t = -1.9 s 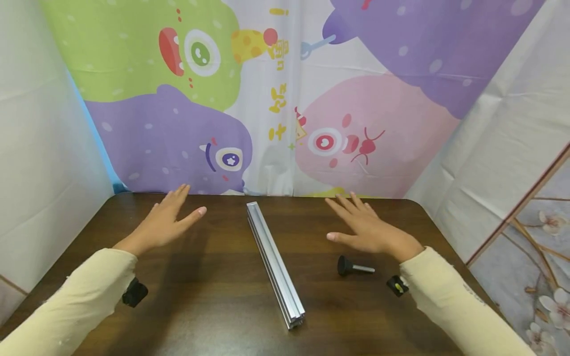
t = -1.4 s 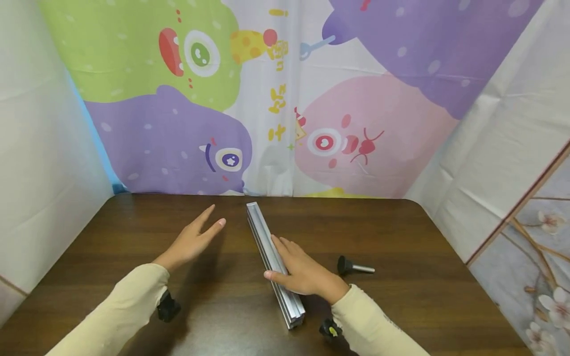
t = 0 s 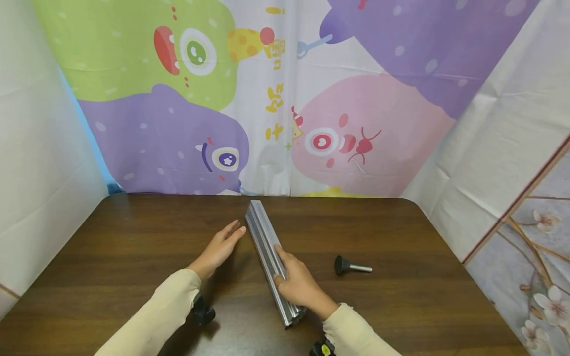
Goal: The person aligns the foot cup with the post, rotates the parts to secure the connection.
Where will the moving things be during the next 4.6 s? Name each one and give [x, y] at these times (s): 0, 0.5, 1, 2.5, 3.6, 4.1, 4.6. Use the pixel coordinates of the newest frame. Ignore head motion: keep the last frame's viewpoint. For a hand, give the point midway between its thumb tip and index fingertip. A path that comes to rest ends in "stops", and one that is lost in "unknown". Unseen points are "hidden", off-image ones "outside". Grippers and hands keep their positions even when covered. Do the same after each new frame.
silver aluminum extrusion post: [272, 262] [273, 261] [271, 259] [271, 239] [282, 238] [282, 242] [285, 248]
left hand: [242, 221] [246, 221] [254, 226] [255, 202] [270, 209] [272, 219] [274, 228]

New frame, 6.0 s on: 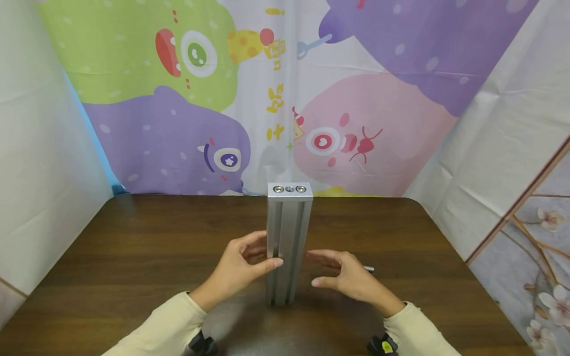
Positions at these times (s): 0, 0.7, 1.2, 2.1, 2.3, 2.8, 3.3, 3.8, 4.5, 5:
black foot cup with threaded stem: [367, 268] [367, 268] [348, 265] [344, 264] [343, 262] [347, 252] [348, 244] [347, 239] [347, 231] [346, 201]
left hand: [278, 246] [277, 273] stops
right hand: [306, 263] [346, 251] [340, 258] [334, 259] [334, 258] [337, 248] [338, 238] [337, 233] [341, 225] [346, 191]

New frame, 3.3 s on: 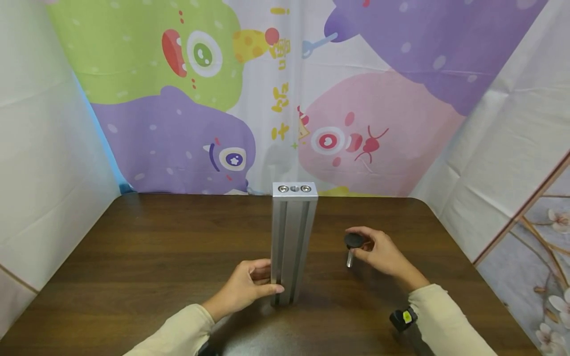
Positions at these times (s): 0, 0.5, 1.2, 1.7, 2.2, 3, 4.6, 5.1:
black foot cup with threaded stem: [353, 244] [353, 239] [353, 231] [352, 201] [358, 159] [308, 135] [299, 141] [298, 145]
right hand: [342, 238] [342, 233] [346, 225] [351, 191] [356, 151] [297, 135] [288, 145] unknown

